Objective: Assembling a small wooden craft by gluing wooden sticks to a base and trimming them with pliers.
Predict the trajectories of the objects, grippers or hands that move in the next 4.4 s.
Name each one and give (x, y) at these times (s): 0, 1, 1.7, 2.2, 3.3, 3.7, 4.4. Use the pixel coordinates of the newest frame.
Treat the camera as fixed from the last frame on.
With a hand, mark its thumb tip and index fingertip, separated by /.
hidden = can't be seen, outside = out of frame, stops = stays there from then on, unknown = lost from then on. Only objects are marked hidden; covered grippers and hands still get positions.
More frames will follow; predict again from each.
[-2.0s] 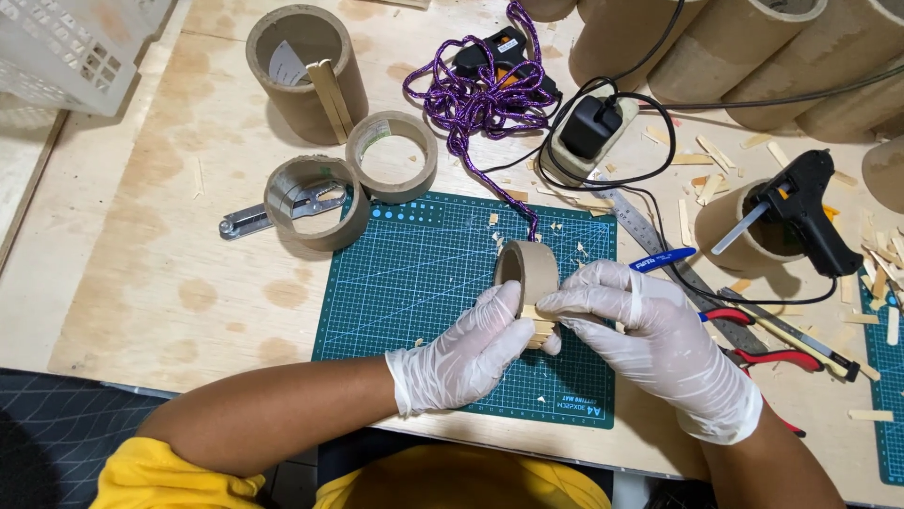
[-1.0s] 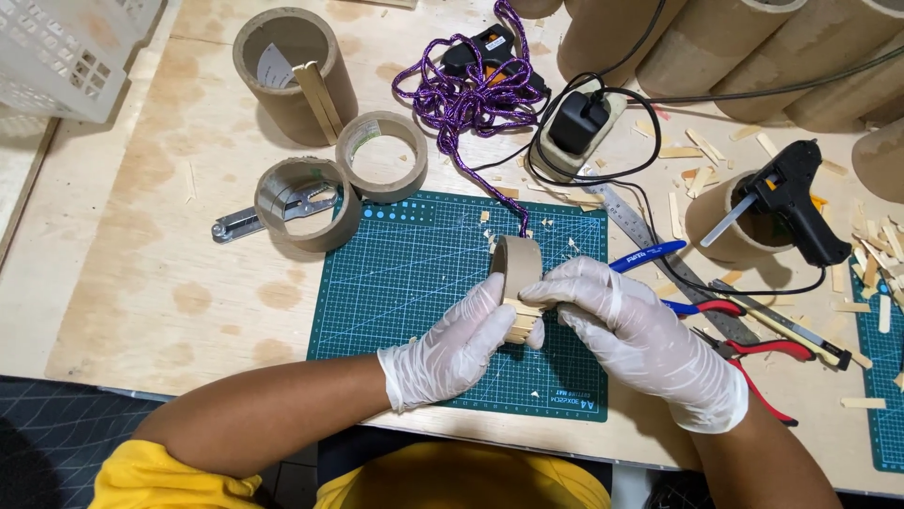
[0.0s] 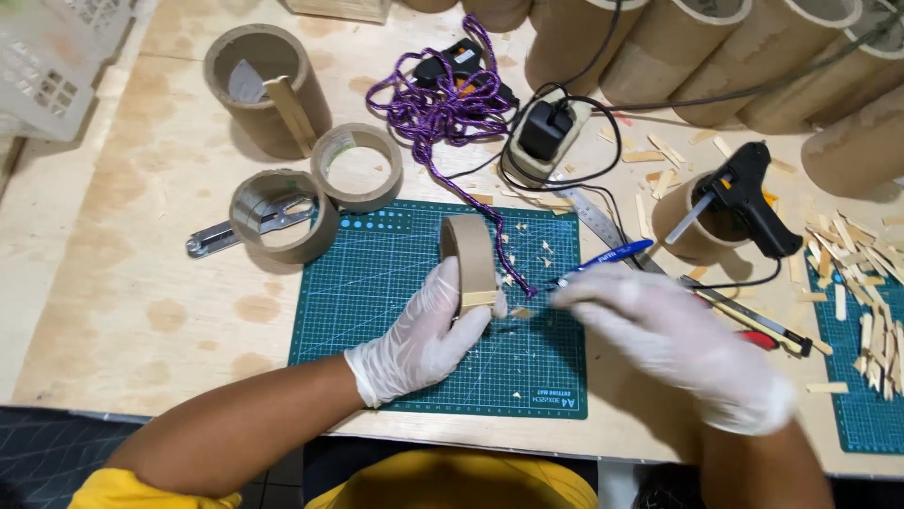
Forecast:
cardboard ring with glued wooden sticks: (469, 264) (473, 266) (473, 253) (473, 253) (495, 291) (494, 304) (479, 294)
black hot glue gun: (747, 192) (753, 208) (571, 291) (563, 298) (585, 333) (574, 362) (572, 380)
left hand: (486, 304)/(501, 278) (487, 305)/(505, 292) (484, 302)/(476, 251) (485, 306)/(473, 251) (489, 319)/(525, 278) (488, 326)/(524, 309) (479, 328)/(509, 304)
right hand: (576, 309)/(550, 303) (767, 260)/(722, 177) (578, 321)/(540, 294) (567, 331)/(539, 328) (580, 365)/(576, 310) (591, 358)/(575, 320) (637, 340)/(574, 327)

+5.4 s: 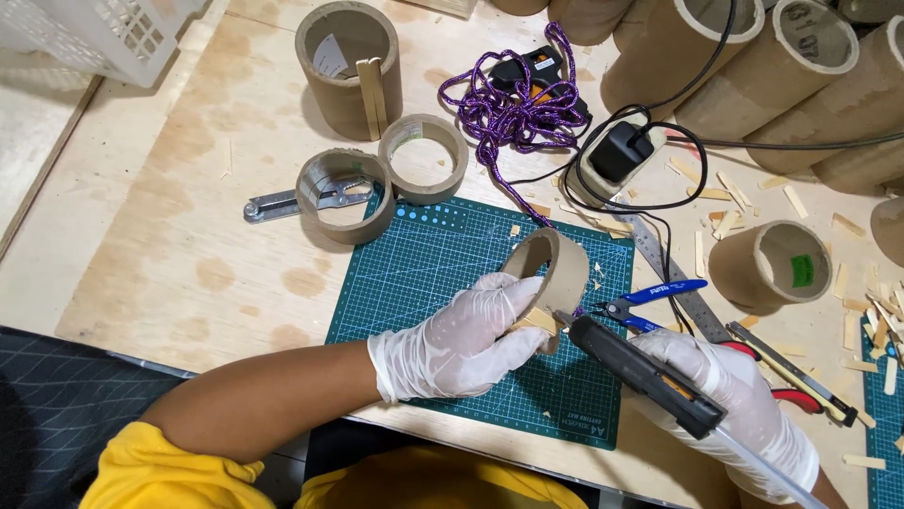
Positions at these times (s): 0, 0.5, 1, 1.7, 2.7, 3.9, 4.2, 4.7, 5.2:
cardboard ring with glued wooden sticks: (547, 283) (547, 283) (547, 283) (542, 274) (522, 255) (539, 272) stops
black hot glue gun: (647, 376) (643, 376) (645, 374) (649, 371) (819, 252) (823, 262) stops
short wooden stick piece: (580, 330) (580, 330) (580, 330) (580, 330) (580, 330) (625, 321) (582, 297) (555, 299) (552, 295)
left hand: (544, 334)/(572, 278) (544, 335)/(577, 287) (543, 336)/(573, 292) (545, 333)/(569, 286) (517, 295)/(544, 254) (545, 321)/(566, 273) (541, 320)/(562, 269) (546, 321)/(566, 271) (551, 320)/(573, 267)
right hand: (630, 396)/(631, 345) (624, 392)/(627, 353) (626, 392)/(629, 356) (630, 388)/(631, 363) (800, 281)/(838, 266) (630, 324)/(642, 293) (594, 306)/(607, 282) (575, 312)/(589, 287) (556, 310)/(568, 281)

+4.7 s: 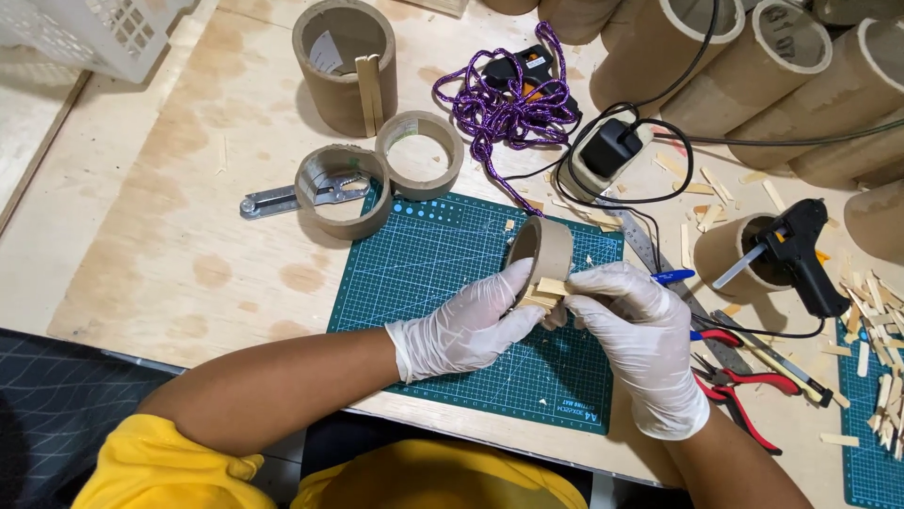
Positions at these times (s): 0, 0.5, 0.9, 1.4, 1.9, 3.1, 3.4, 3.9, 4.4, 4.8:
cardboard ring with glued wooden sticks: (540, 266) (541, 265) (541, 266) (539, 261) (538, 262) (538, 260) (538, 263) (543, 260) (540, 258) (528, 245)
short wooden stick piece: (552, 287) (550, 282) (548, 283) (546, 279) (545, 279) (546, 276) (543, 279) (554, 279) (552, 276) (537, 257)
left hand: (543, 309)/(561, 261) (548, 307)/(569, 256) (541, 312)/(558, 261) (543, 311)/(556, 250) (538, 313)/(551, 263) (543, 303)/(569, 274) (542, 308)/(560, 259) (549, 307)/(572, 270) (547, 310)/(564, 259) (538, 292)/(544, 243)
right hand: (571, 300)/(584, 275) (553, 298)/(565, 269) (550, 303)/(562, 277) (559, 296)/(557, 270) (553, 293)/(552, 273) (578, 282)/(568, 270) (570, 282)/(546, 276) (591, 281)/(572, 262) (565, 292)/(569, 278) (716, 302)/(714, 304)

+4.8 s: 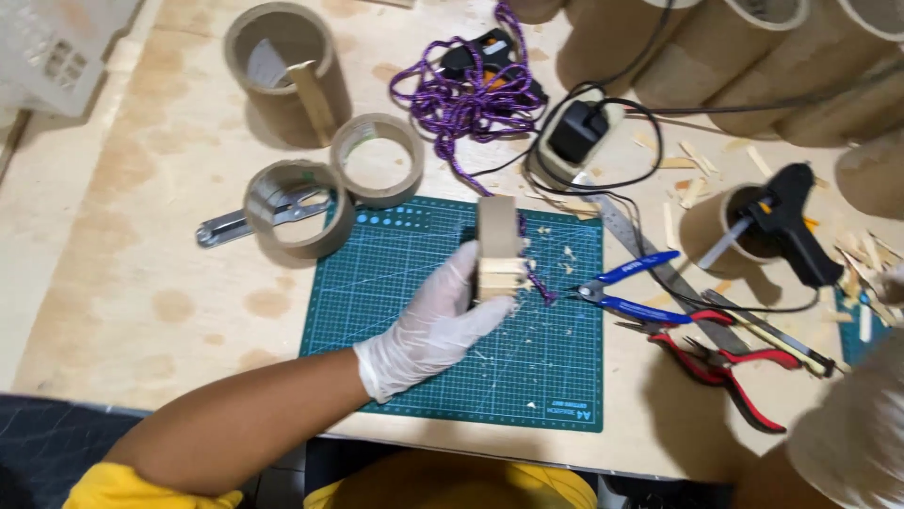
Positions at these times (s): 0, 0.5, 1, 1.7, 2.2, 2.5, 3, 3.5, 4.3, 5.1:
cardboard ring with glued wooden sticks: (499, 249) (490, 255) (498, 242) (471, 245) (477, 245) (508, 255) (520, 292) (514, 294) (520, 302) (516, 306)
short wooden stick piece: (503, 264) (468, 254) (476, 239) (470, 241) (481, 250) (511, 264) (529, 297) (526, 301) (533, 313) (532, 315)
blue-handled cutting pliers: (621, 290) (621, 290) (621, 290) (615, 299) (611, 302) (575, 300) hidden hidden (569, 319) (569, 319)
left hand: (513, 298)/(515, 245) (468, 253)/(489, 230) (475, 239)/(485, 201) (466, 246)/(482, 220) (477, 259)/(496, 228) (500, 285)/(521, 249) (509, 306)/(542, 276) (515, 314)/(545, 290) (521, 326)/(537, 327) (522, 325)/(544, 327)
right hand: (698, 296)/(696, 298) outside unknown

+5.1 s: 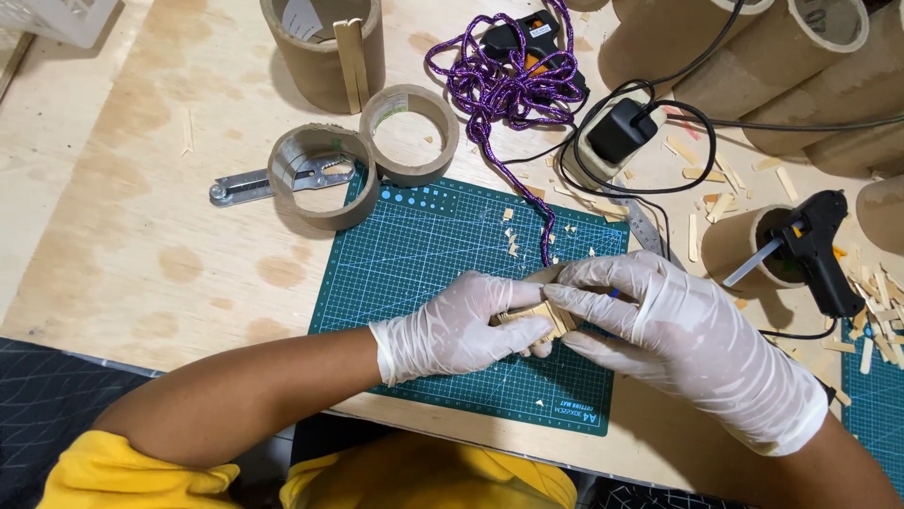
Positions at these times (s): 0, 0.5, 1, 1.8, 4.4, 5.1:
cardboard ring with glued wooden sticks: (544, 304) (546, 306) (554, 276) (538, 251) hidden (530, 253)
short wooden stick piece: (559, 315) (560, 324) (568, 302) (564, 296) hidden (614, 260)
left hand: (548, 324)/(568, 328) (548, 327)/(545, 344) (552, 322)/(564, 315) (539, 313)/(545, 276) unknown
right hand: (564, 336)/(552, 290) (572, 351)/(556, 299) (576, 347)/(579, 274) (574, 300)/(583, 287) (546, 285)/(547, 264) (617, 275)/(618, 255)

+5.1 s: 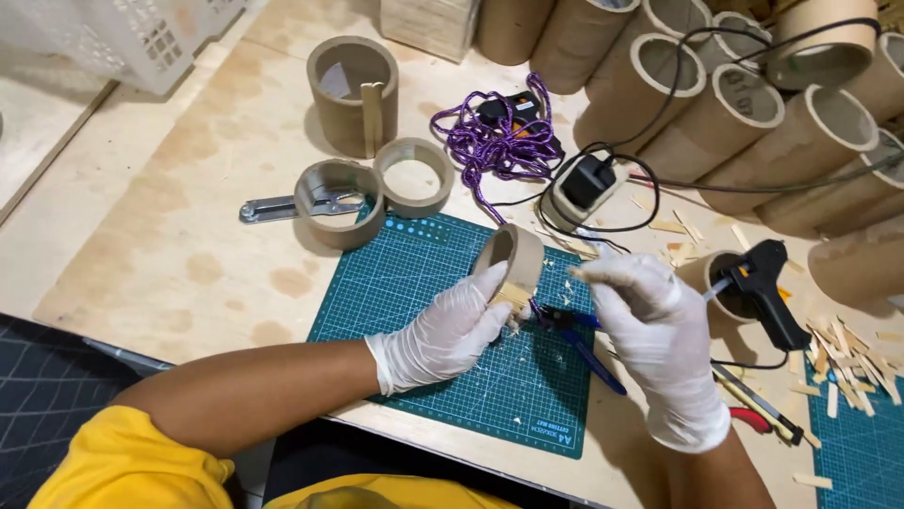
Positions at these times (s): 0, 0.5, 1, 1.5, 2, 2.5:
cardboard ring with glued wooden sticks: (508, 267) (519, 290) (518, 285) (468, 248) (475, 245) (501, 265)
short wooden stick piece: (578, 271) (532, 301) hidden hidden hidden hidden
left hand: (526, 314)/(532, 263) (522, 328)/(538, 290) (508, 318)/(532, 285) (452, 278)/(461, 242) (473, 284)/(486, 251) (493, 301)/(509, 262)
right hand: (581, 286)/(580, 265) (562, 292)/(550, 294) (573, 323)/(559, 318) (633, 283)/(619, 271) (618, 281)/(605, 267) (759, 247)/(745, 223)

